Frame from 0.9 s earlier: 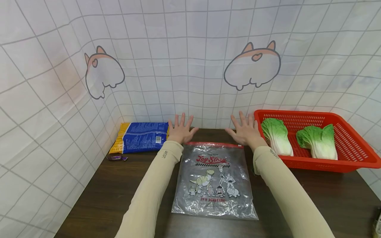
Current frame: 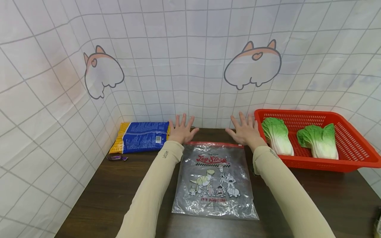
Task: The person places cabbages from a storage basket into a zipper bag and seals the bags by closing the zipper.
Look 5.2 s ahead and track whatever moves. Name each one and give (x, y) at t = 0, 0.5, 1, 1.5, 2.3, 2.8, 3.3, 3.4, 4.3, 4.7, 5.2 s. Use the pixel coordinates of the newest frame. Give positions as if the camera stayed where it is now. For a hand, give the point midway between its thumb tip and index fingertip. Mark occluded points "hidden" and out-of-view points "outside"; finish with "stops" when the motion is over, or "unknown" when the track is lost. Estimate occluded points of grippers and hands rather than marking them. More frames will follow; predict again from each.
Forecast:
clear printed zipper bag with red seal: (214, 177) (214, 177) (216, 177) (216, 181) (223, 182) (233, 182) (230, 180) (227, 175) (212, 137) (214, 149) (219, 144)
left hand: (195, 122) (198, 130) (204, 144) (204, 147) (207, 147) (207, 148) (212, 148) (213, 145) (228, 148) (221, 150) (219, 131)

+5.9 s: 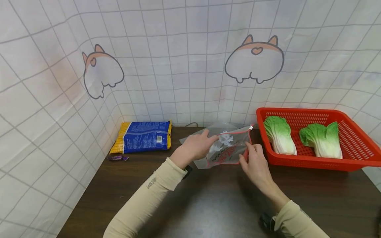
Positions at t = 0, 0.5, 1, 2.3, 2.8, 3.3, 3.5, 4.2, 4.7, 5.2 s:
clear printed zipper bag with red seal: (219, 145) (220, 139) (219, 142) (219, 138) stops
left hand: (214, 143) (212, 128) (205, 143) (207, 138) stops
right hand: (241, 149) (240, 147) (240, 147) (239, 145) (238, 143) (259, 128) (268, 120) (280, 120) (281, 122) (279, 130)

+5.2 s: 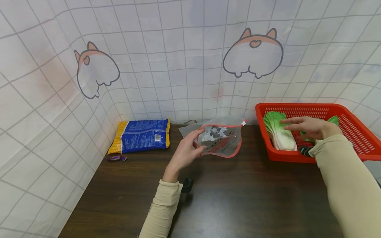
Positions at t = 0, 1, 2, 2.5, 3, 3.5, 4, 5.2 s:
green and white napa cabbage: (280, 131) (280, 131) (288, 131) (289, 128) (290, 130) (286, 128) (284, 111) (266, 116)
right hand: (279, 126) (280, 129) (283, 129) (287, 126) (286, 126) (283, 124) (287, 112) (276, 128)

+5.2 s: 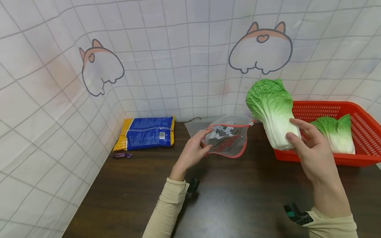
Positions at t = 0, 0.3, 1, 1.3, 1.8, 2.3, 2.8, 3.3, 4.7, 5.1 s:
green and white napa cabbage: (274, 114) (270, 115) (258, 119) (250, 122) (242, 131) (237, 143) (238, 149) (241, 152) (241, 144) (240, 147)
right hand: (284, 127) (281, 130) (272, 133) (265, 135) (260, 141) (255, 150) (254, 152) (252, 155) (248, 144) (246, 145)

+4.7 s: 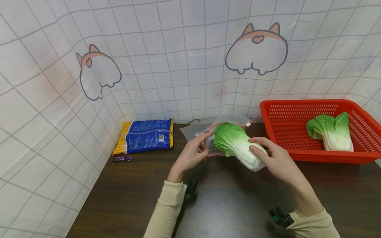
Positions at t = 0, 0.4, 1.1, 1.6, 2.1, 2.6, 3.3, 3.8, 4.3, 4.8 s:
green and white napa cabbage: (239, 145) (239, 147) (232, 148) (233, 147) (231, 144) (230, 144) (228, 140) (230, 139) (227, 140) (224, 142)
right hand: (247, 144) (244, 145) (236, 149) (237, 148) (238, 148) (240, 146) (239, 143) (237, 145) (234, 145) (231, 145)

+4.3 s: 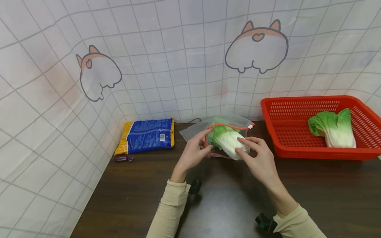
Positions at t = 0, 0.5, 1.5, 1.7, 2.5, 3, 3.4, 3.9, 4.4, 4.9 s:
clear printed zipper bag with red seal: (219, 135) (219, 134) (216, 137) (215, 137) (218, 138) (228, 134) (228, 131) (227, 117) (229, 124) (231, 123)
green and white napa cabbage: (227, 139) (225, 140) (219, 145) (219, 145) (219, 142) (230, 138) (225, 137) (216, 119) (218, 131) (221, 136)
left hand: (212, 137) (211, 136) (207, 133) (207, 133) (202, 133) (205, 141) (205, 148) (188, 117) stops
right hand: (235, 144) (232, 144) (242, 137) (241, 138) (241, 130) (241, 105) (241, 100) (257, 93) (263, 94) (262, 90)

